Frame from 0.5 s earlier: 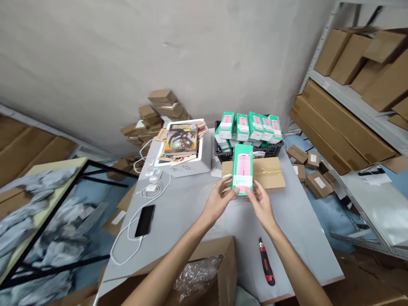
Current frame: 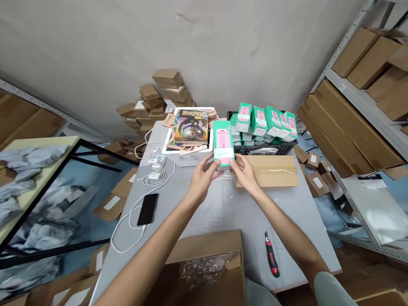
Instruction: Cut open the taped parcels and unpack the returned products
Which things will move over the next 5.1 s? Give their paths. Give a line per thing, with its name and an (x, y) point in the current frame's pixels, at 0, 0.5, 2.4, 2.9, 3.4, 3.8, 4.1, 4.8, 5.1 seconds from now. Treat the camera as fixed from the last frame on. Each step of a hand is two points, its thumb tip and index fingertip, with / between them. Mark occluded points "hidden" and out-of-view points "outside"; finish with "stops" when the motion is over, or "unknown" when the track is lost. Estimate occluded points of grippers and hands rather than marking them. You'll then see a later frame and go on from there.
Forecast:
green and white product box with pink picture: (223, 144) (220, 119) (247, 137) stops
open cardboard box with bubble wrap: (198, 270) (198, 270) (198, 270) (180, 284) hidden hidden hidden hidden hidden
left hand: (221, 158)/(217, 153) (218, 126)/(216, 126) outside outside unknown
right hand: (228, 160)/(230, 154) (220, 131)/(226, 130) (256, 269)/(249, 259) unknown

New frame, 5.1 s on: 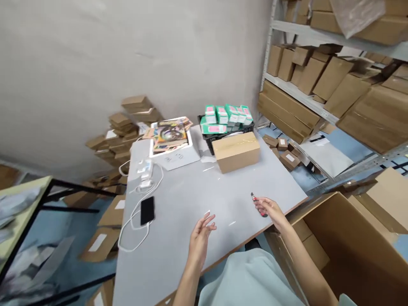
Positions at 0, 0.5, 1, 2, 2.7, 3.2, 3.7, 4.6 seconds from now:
left hand: (212, 227)/(211, 216) (256, 220)/(254, 211) (299, 292)/(297, 271) outside outside outside outside (370, 260)/(355, 257)
right hand: (259, 201)/(256, 201) (287, 209)/(283, 211) outside outside outside outside outside (367, 228)/(368, 214)

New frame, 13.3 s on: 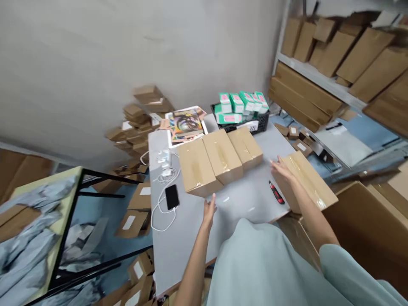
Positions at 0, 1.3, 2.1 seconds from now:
long taped cardboard parcel: (306, 183) (258, 203) (239, 214)
left hand: (218, 192)/(213, 194) (239, 218)/(243, 204) (226, 259)/(224, 249)
right hand: (269, 161)/(276, 156) (273, 219)/(265, 216) (269, 182)/(263, 185)

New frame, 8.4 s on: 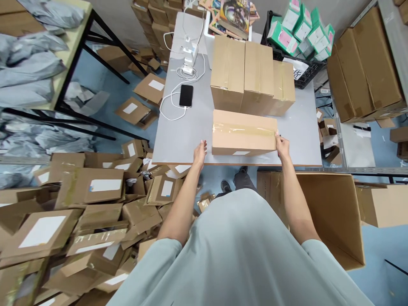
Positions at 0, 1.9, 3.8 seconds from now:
long taped cardboard parcel: (244, 133) (243, 132) (239, 146)
left hand: (203, 138)/(208, 141) (227, 124)/(206, 112) (214, 145)/(209, 140)
right hand: (277, 132)/(277, 144) (271, 139)/(260, 139) (271, 149)/(263, 154)

